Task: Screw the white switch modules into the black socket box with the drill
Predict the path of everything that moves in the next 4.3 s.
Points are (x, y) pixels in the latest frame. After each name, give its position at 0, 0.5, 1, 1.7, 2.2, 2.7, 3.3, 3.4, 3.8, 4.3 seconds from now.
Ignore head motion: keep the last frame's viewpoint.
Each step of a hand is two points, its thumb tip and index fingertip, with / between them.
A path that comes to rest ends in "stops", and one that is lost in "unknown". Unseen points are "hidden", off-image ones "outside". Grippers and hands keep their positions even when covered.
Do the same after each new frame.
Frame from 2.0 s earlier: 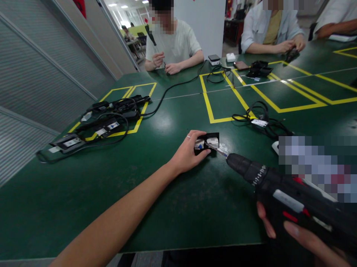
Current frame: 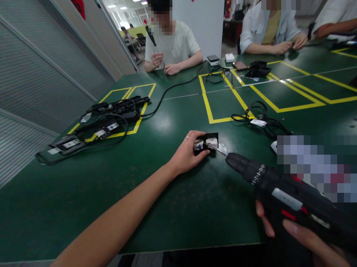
right hand: (283, 218)/(270, 209) (283, 220)/(267, 198) (282, 216)/(268, 213) (285, 216)/(270, 209) (283, 214)/(268, 208) (284, 216)/(268, 206) (285, 217)/(269, 209) stops

